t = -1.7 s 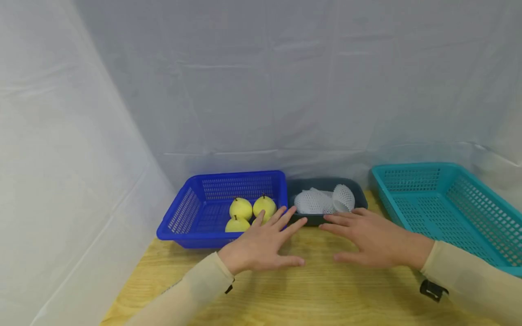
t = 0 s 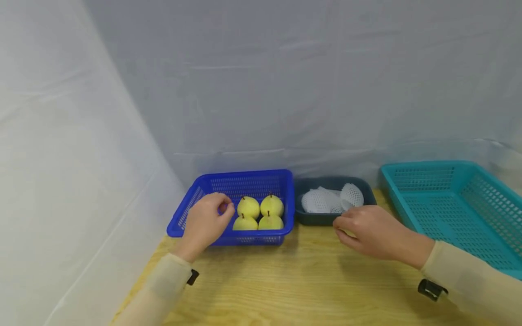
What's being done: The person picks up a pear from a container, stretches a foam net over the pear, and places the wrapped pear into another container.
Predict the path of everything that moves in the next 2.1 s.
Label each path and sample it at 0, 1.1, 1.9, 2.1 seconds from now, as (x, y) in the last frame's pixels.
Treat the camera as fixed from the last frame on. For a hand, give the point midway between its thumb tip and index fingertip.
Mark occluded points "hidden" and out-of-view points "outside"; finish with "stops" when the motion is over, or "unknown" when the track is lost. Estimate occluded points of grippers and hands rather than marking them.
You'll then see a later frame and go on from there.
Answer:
left hand: (227, 205) (176, 221) (175, 225) (174, 225)
right hand: (327, 229) (325, 230) (288, 211) (280, 205)

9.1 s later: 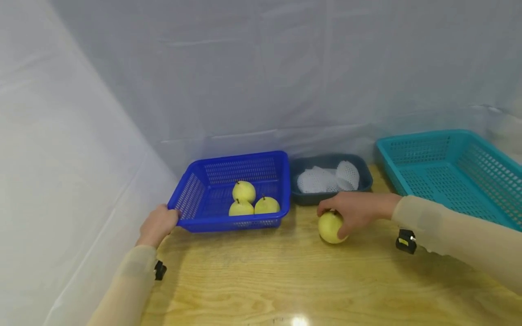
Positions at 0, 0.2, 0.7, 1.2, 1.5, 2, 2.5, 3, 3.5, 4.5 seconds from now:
left hand: (171, 214) (172, 214) (171, 214) (171, 210) (170, 201) (195, 188) (242, 188) (274, 195) (294, 199) (303, 207)
right hand: (320, 224) (318, 226) (315, 226) (319, 220) (330, 216) (337, 213) (337, 208) (337, 209) (338, 209) (333, 176)

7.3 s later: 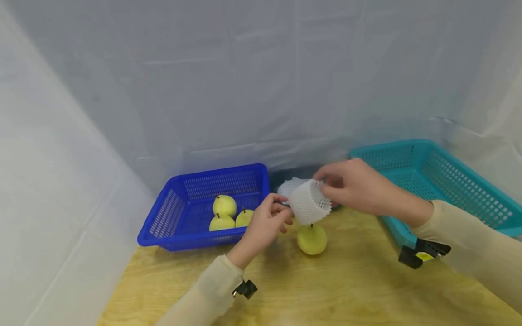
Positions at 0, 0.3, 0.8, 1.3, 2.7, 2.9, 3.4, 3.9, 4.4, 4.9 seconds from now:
white foam net: (310, 202) (310, 206) (310, 211) (310, 208) (312, 211) (309, 210) (302, 207) (300, 212) (305, 211) (308, 212)
left hand: (283, 204) (285, 207) (288, 217) (286, 217) (293, 218) (294, 217) (298, 214) (299, 214) (295, 213) (290, 215)
right hand: (307, 185) (309, 188) (307, 191) (309, 187) (301, 208) (300, 205) (300, 207) (299, 208) (303, 206) (307, 208)

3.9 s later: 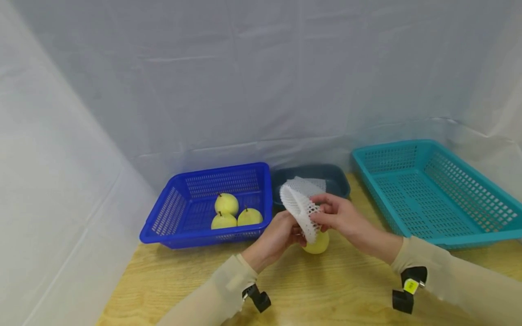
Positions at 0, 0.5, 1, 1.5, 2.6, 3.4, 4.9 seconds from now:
white foam net: (302, 211) (307, 210) (310, 212) (310, 216) (312, 228) stops
left hand: (301, 213) (297, 213) (292, 214) (290, 217) (289, 227) (288, 230) (304, 232)
right hand: (301, 207) (305, 205) (309, 207) (312, 212) (315, 225) (320, 230) (313, 232)

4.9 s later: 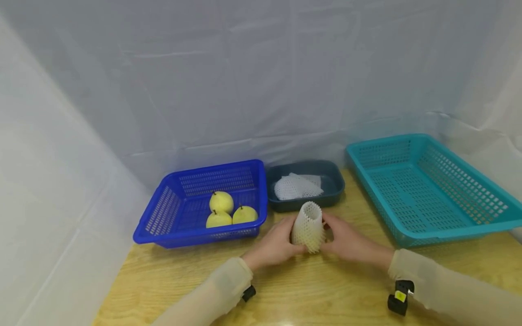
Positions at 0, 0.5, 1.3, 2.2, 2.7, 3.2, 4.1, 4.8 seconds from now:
yellow pear: (308, 235) (308, 234) (309, 233) (307, 221) (303, 220) (305, 220) (310, 217) (306, 218)
white foam net: (308, 227) (308, 228) (308, 226) (305, 214) (303, 216) (304, 217) (310, 217) (307, 220)
left hand: (300, 229) (298, 236) (299, 237) (301, 222) (297, 217) (299, 221) (303, 226) (296, 210)
right hand: (308, 229) (307, 227) (306, 229) (304, 219) (304, 221) (305, 215) (308, 210) (307, 216)

